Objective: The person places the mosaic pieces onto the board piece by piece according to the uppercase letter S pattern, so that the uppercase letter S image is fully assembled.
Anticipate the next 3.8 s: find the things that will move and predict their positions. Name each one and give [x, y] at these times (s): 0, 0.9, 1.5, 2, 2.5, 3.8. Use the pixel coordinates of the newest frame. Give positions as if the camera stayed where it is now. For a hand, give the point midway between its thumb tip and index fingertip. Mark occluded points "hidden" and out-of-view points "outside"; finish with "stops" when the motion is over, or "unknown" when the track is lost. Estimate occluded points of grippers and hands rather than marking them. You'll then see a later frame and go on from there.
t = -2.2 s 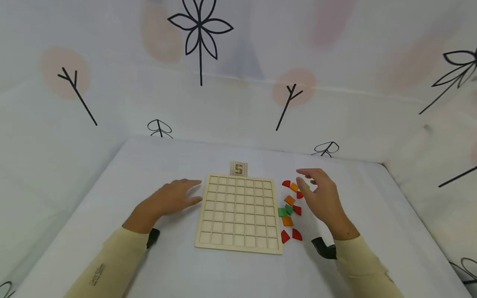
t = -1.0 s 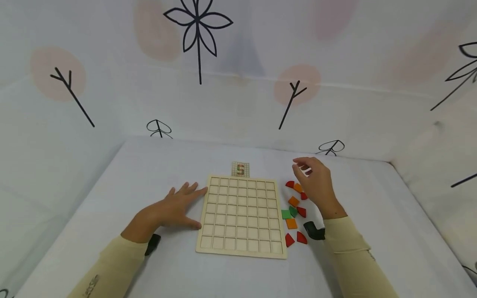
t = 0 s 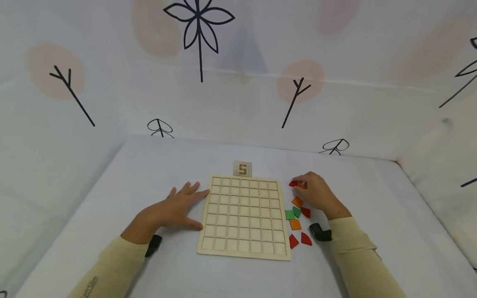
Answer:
red quarter-circle tile: [293, 184] [293, 187] [293, 188] [293, 188] [285, 184] [258, 171]
right hand: [301, 185] [300, 189] [301, 190] [299, 190] [292, 186] [265, 173]

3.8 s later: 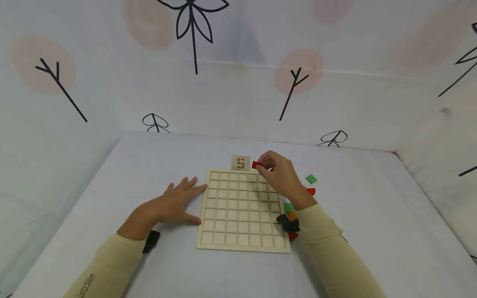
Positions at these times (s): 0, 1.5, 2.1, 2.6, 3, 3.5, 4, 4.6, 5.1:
red quarter-circle tile: [256, 165] [251, 184] stops
right hand: [264, 167] [259, 185] [258, 185] [259, 186] [258, 186] [258, 186] [269, 174] [295, 175] [302, 180]

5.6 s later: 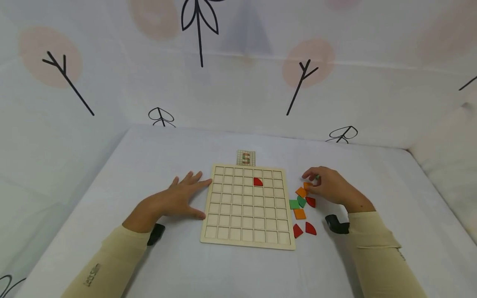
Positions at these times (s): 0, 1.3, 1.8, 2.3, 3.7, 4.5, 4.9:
orange square tile: [308, 186] [308, 186] [307, 186] [293, 180] [247, 175] [248, 179] [247, 180]
right hand: [311, 186] [313, 189] [313, 188] [299, 183] [252, 178] stops

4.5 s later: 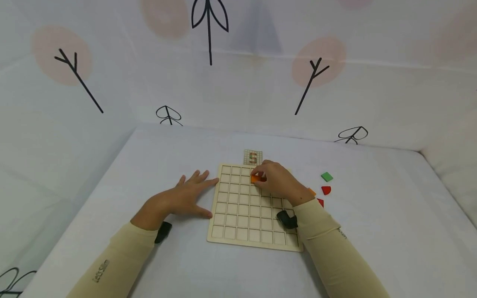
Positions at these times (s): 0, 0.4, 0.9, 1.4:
right hand: [259, 181] [259, 181] [259, 181] [267, 172]

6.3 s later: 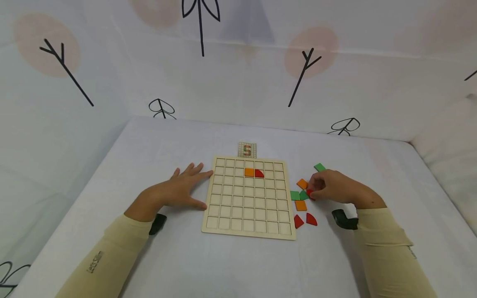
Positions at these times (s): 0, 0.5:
red quarter-circle tile: [310, 193] [300, 180]
right hand: [316, 197] [306, 181]

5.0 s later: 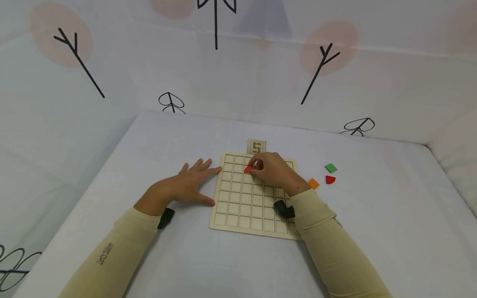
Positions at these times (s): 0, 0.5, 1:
right hand: [256, 170] [256, 169] [266, 166]

